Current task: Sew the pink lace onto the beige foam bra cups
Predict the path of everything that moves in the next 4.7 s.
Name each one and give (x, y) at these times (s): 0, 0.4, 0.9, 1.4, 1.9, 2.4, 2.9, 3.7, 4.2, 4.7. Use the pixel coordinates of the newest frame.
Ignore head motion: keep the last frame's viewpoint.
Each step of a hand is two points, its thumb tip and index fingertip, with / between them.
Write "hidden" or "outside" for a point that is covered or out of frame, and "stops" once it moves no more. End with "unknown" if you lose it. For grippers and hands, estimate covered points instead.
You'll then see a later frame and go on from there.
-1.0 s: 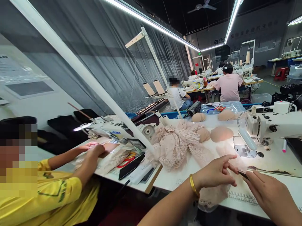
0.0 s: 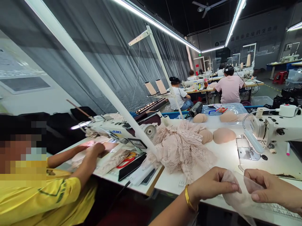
pink lace piece: (243, 198) (230, 187) (230, 187) (230, 187) (220, 144) (235, 148) (235, 149) (236, 145) (239, 143) (231, 162)
beige foam bra cup: (206, 136) (207, 136) (212, 139) (237, 164) (234, 159) (244, 162) (245, 163) (246, 158) (247, 157) (238, 164)
left hand: (240, 191)/(239, 194) (212, 139)/(210, 136) (207, 135)/(209, 135) (240, 176)/(243, 163) (232, 169)/(228, 166) (240, 165)/(237, 166) (242, 166)/(240, 167) (246, 158)/(246, 160) (242, 153)/(244, 154) (242, 177)/(247, 182)
right hand: (252, 195)/(251, 191) (242, 162)/(246, 168) (250, 156)/(247, 159) (245, 173)/(243, 164) (250, 163)/(241, 163) (259, 166)/(248, 167) (260, 167)/(249, 167) (259, 161)/(259, 168) (259, 161)/(254, 162) (245, 166)/(246, 155)

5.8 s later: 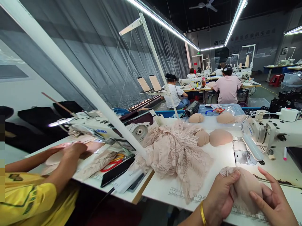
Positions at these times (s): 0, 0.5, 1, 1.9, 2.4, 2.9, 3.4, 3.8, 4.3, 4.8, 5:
pink lace piece: (242, 188) (245, 189) (255, 191) (249, 182) (249, 182) (249, 173) (249, 166) (249, 161) stops
beige foam bra cup: (246, 188) (248, 188) (255, 188) (246, 166) (247, 167) (246, 164) (247, 159) (246, 158) (247, 160) stops
left hand: (242, 172)/(242, 172) (240, 170)/(242, 170) (253, 217)/(253, 207) (242, 180)/(242, 180) (241, 177)/(241, 179) (236, 166)/(237, 171) (236, 164)/(237, 168) (253, 163)/(249, 167) (242, 171)/(243, 166) (239, 172)/(238, 168) (237, 167)/(242, 167)
right hand: (254, 188)/(258, 169) (255, 185)/(259, 168) (260, 189)/(255, 174) (258, 166)/(246, 163) (260, 165)/(249, 166) (259, 175)/(250, 174) (260, 170)/(255, 173) (264, 164)/(254, 162) (264, 167)/(254, 159) (264, 166)/(247, 160) (264, 166)/(247, 158)

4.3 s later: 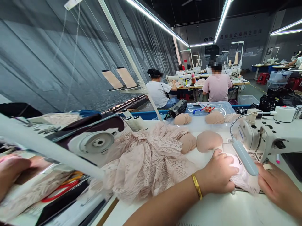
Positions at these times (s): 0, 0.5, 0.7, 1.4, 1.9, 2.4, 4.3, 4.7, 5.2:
pink lace piece: (242, 174) (243, 174) (242, 173) (240, 170) (240, 170) (233, 161) (230, 148) stops
beige foam bra cup: (241, 172) (243, 174) (242, 172) (241, 170) (240, 170) (234, 163) (230, 147) stops
pink lace piece: hidden hidden hidden hidden hidden hidden (219, 219) outside outside
left hand: (235, 183)/(236, 175) (231, 184)/(230, 179) (229, 177)/(234, 177) (229, 171)/(232, 172) (230, 172)/(234, 173) (242, 192)/(239, 189) outside (215, 207)/(217, 191) (216, 196)/(219, 198)
right hand: (259, 176)/(248, 166) (259, 174)/(240, 168) (258, 173)/(240, 165) (259, 170)/(250, 167) (258, 168)/(251, 166) (258, 183)/(250, 187) (235, 186)/(220, 200) (229, 199)/(229, 192) (225, 199)/(228, 201)

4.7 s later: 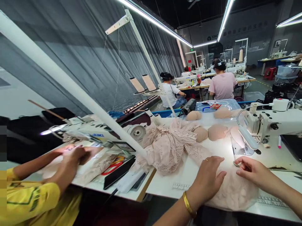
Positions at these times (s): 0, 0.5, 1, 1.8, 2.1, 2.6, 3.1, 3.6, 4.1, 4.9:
pink lace piece: (235, 190) (233, 182) (233, 182) (233, 182) (235, 162) (232, 147) (233, 148) (234, 148) (236, 144) (240, 147)
beige foam bra cup: (218, 132) (218, 132) (220, 131) (231, 180) (234, 158) (237, 152) (239, 155) (239, 156) (241, 157) (242, 155)
left hand: (225, 175)/(226, 165) (225, 167)/(228, 169) (216, 133)/(217, 132) (235, 174)/(234, 157) (226, 162)/(224, 160) (237, 163)/(236, 165) (236, 161)/(235, 164) (239, 160)/(237, 164) (240, 153)/(241, 155) (240, 149)/(240, 149)
right hand: (235, 170)/(235, 167) (232, 168)/(235, 171) (236, 160)/(240, 167) (237, 165)/(240, 171) (244, 161)/(244, 164) (249, 162)/(240, 163) (254, 163)/(244, 162) (254, 163)/(246, 163) (253, 157)/(249, 161) (256, 157)/(251, 161)

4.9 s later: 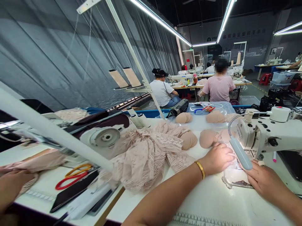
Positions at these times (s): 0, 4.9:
pink lace piece: (232, 160) outside
left hand: (233, 162)/(233, 162) (256, 146)/(257, 146)

